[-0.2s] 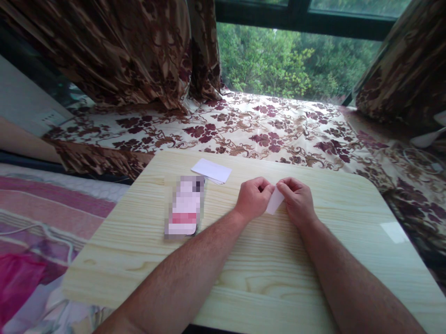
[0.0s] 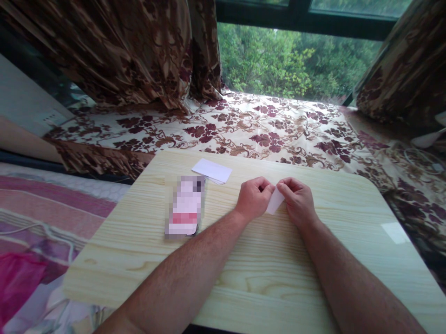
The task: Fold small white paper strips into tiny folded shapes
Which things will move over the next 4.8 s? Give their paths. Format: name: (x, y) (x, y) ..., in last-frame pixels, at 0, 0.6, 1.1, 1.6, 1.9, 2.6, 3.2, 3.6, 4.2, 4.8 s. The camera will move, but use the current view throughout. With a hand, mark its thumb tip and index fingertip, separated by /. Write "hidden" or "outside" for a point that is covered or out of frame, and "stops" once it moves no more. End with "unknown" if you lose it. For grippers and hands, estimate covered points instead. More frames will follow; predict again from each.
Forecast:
small folded white paper: (275, 200) (275, 201) (273, 190) (266, 186) (272, 183) (275, 176) (275, 188) stops
left hand: (274, 186)/(272, 194) (273, 187)/(272, 194) (269, 178)/(269, 185) (261, 174)/(256, 165) (264, 181)/(261, 168) (270, 178)/(265, 176) (272, 181)/(269, 184) (269, 179)/(267, 188) (272, 178)/(271, 180) (271, 181)/(273, 179)
right hand: (278, 184)/(279, 189) (278, 186)/(279, 189) (279, 183)/(279, 187) (271, 190)/(274, 193) (279, 183)/(283, 189) (281, 181)/(283, 187) (281, 182)/(288, 184) (280, 186)/(281, 182) (276, 188)/(277, 182) (276, 186)/(277, 184)

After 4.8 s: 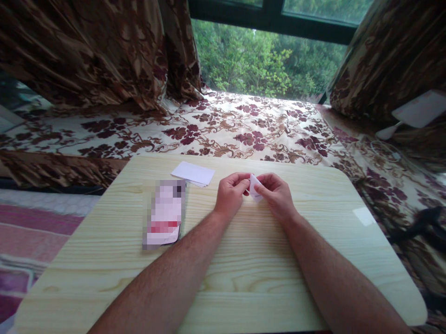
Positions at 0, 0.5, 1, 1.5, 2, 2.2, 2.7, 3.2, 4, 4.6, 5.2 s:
small folded white paper: (254, 187) (260, 186) (257, 184) (257, 184) (260, 188) (260, 188) (262, 187) (263, 187) (260, 185) (262, 189) (264, 193)
left hand: (251, 181)/(254, 178) (258, 188)/(259, 176) (255, 183)/(252, 174) (254, 182)/(251, 173) (258, 187)/(259, 176) (258, 186)/(259, 177) (259, 188)/(259, 177) (260, 189)/(259, 179) (257, 183)/(255, 176) (260, 187)/(259, 179) (261, 191)/(263, 179)
right hand: (256, 185)/(258, 182) (260, 182)/(263, 181) (265, 179)/(262, 180) (262, 181)/(261, 181) (259, 182)/(261, 186) (259, 181)/(262, 186) (263, 179)/(265, 183) (263, 179)/(265, 183) (267, 176)/(263, 185) (262, 180)/(263, 185) (265, 178)/(267, 183)

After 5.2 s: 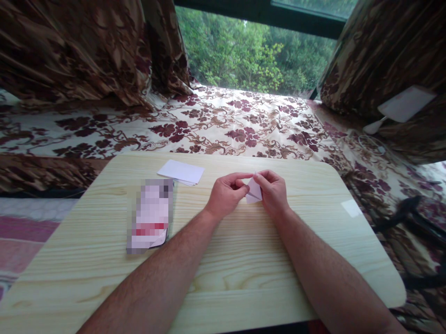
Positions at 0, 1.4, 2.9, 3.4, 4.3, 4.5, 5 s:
small folded white paper: (254, 190) (255, 192) (250, 188) (245, 190) (243, 188) (242, 186) (237, 176)
smartphone with lit screen: (152, 215) (152, 215) (152, 215) (152, 215) (147, 208) stops
left hand: (251, 188)/(253, 176) (252, 189)/(253, 183) (248, 185)/(247, 180) (242, 188)/(241, 183) (239, 187)/(239, 181) (238, 183)/(239, 178) (233, 176)/(234, 170)
right hand: (255, 175)/(257, 179) (257, 174)/(258, 178) (251, 176)/(252, 182) (251, 179)/(250, 188) (248, 181)/(248, 190) (244, 178)/(243, 186) (240, 175)/(241, 179)

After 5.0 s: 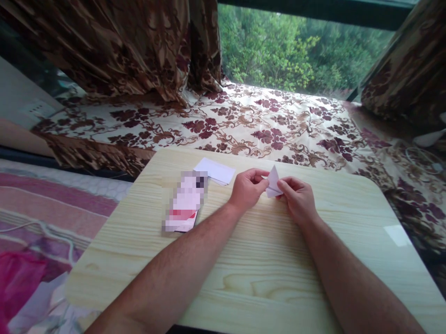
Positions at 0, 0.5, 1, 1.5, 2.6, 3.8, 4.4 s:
smartphone with lit screen: (186, 201) (186, 201) (186, 201) (186, 201) (193, 193) (198, 192) (198, 192)
left hand: (270, 182)/(270, 176) (270, 182)/(270, 176) (269, 181)/(268, 176) (261, 183)/(248, 166) (206, 196)/(183, 164) (277, 184)/(275, 177) (274, 181)/(270, 174)

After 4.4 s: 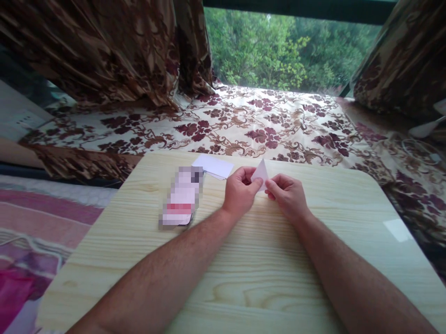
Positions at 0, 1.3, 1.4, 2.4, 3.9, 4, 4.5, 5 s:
small folded white paper: (261, 175) (268, 182) (269, 182) (268, 183) (265, 188) (266, 189) (264, 182) (262, 183)

